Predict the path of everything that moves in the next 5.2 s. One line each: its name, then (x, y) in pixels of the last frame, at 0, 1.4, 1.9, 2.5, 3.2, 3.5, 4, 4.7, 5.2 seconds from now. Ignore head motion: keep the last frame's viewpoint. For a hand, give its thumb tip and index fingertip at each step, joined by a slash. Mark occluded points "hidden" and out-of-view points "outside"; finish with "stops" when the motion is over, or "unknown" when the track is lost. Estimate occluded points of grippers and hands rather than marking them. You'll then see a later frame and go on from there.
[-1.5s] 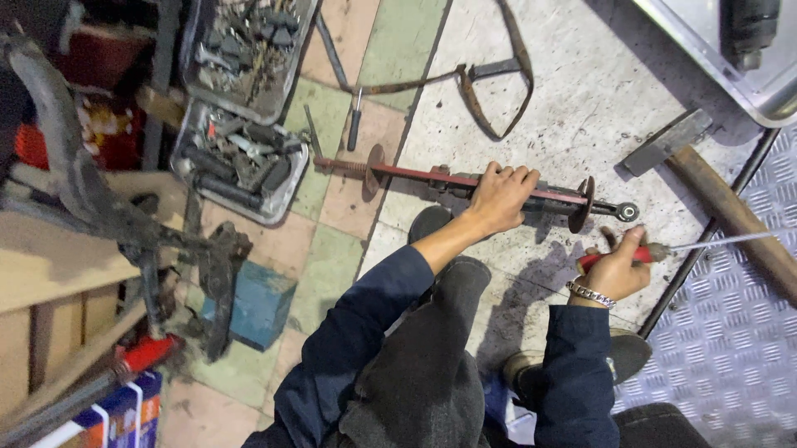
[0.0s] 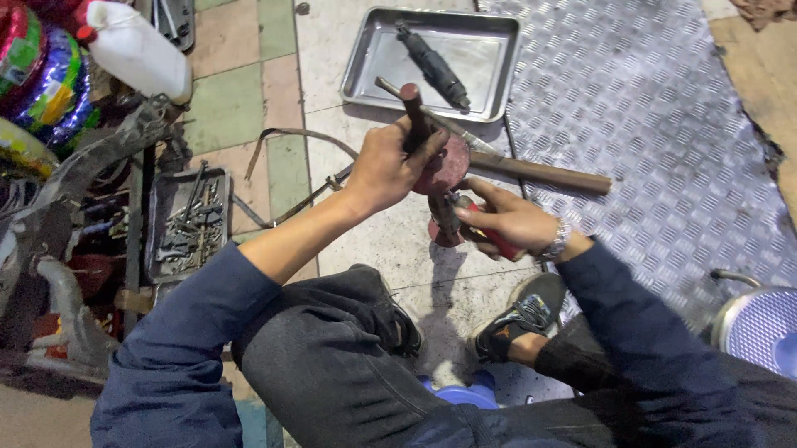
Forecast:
red spring compressor with shock absorber: (441, 174) (488, 160) (483, 171) (465, 172) (470, 150) (454, 145) (451, 147) (476, 209) (509, 158)
red-handled screwdriver: (471, 214) (461, 218) (487, 258) (496, 179) (509, 168) (503, 149) (492, 145) (501, 196) (491, 181)
left hand: (447, 139)/(434, 149) (467, 121)/(485, 49) (425, 115)/(449, 95) (450, 86)/(443, 98) (450, 108)/(441, 95) (403, 104)/(416, 78) (400, 87)/(407, 69) (446, 188)/(430, 188) (515, 147)/(573, 117)
right hand: (459, 215)/(452, 198) (444, 196)/(445, 187) (477, 280)/(482, 266) (520, 180)/(522, 192) (516, 180)/(521, 167) (521, 165)/(526, 151) (510, 154)/(517, 145) (512, 182)/(514, 171) (468, 198)/(452, 182)

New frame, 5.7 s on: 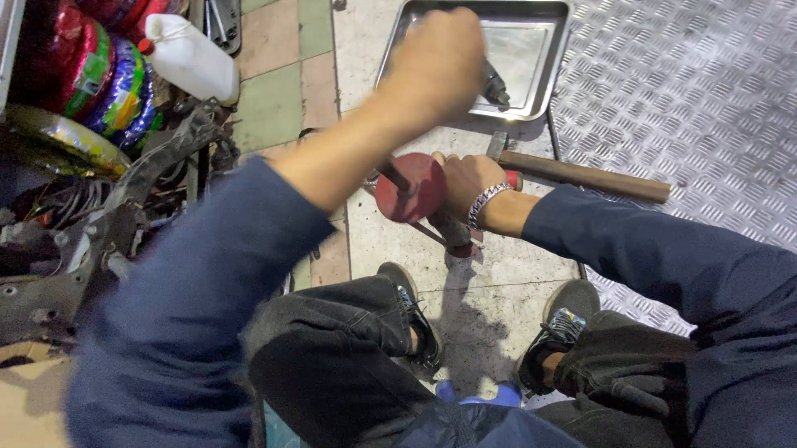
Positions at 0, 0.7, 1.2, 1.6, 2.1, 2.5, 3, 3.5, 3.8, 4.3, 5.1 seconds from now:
red spring compressor with shock absorber: (417, 193) (401, 142) (431, 151) (440, 144) (441, 152) (444, 166) (439, 189) (455, 208) (458, 237) (436, 222) (380, 196)
red-handled screwdriver: (504, 180) hidden hidden (469, 146) (471, 140) (480, 139) (491, 201) (498, 213) (497, 267) (547, 260) (507, 246)
left hand: (455, 72)/(458, 60) (496, 67)/(495, 79) (492, 269)/(471, 265) (368, 122)/(377, 60) (401, 48)/(388, 66) (429, 69)/(386, 100) (437, 195)/(393, 191) (436, 263)/(407, 254) (421, 326)/(407, 313) (371, 286)/(347, 305) (271, 236)/(276, 257)
right hand: (441, 188)/(444, 177) (486, 143)/(475, 131) (488, 170)/(461, 132) (481, 152)/(471, 146) (482, 124)/(488, 143) (485, 130)/(501, 140) (484, 226)/(477, 215) (504, 227)/(516, 223) (499, 285)/(508, 288) (539, 274)/(550, 270) (447, 228)/(459, 228)

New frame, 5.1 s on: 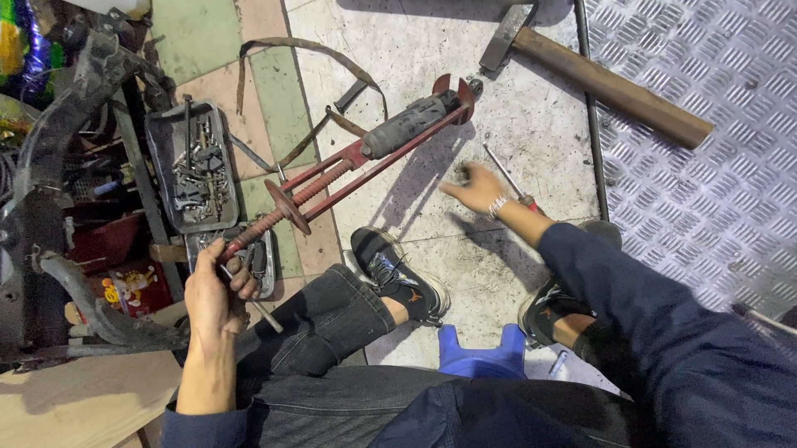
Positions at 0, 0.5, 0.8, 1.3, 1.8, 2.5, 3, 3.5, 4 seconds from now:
red spring compressor with shock absorber: (352, 158) (369, 175) (382, 183) (394, 189) (395, 189) (405, 190) (419, 193) (426, 191) (414, 181)
left hand: (217, 238)/(230, 263) (263, 270)/(279, 283) (278, 276)/(289, 303) (296, 292)/(315, 324) (302, 290)/(307, 323) (312, 302)/(301, 334) (333, 307)/(317, 334) (338, 305)/(321, 332) (283, 259)/(296, 275)
right hand: (445, 178)/(461, 170) (422, 141)/(388, 148) (435, 150)/(393, 150) (430, 161)/(392, 148) (419, 173)/(398, 163) (426, 182)/(411, 174) (457, 170)/(405, 164) (462, 163)/(417, 157) (455, 146)/(447, 143)

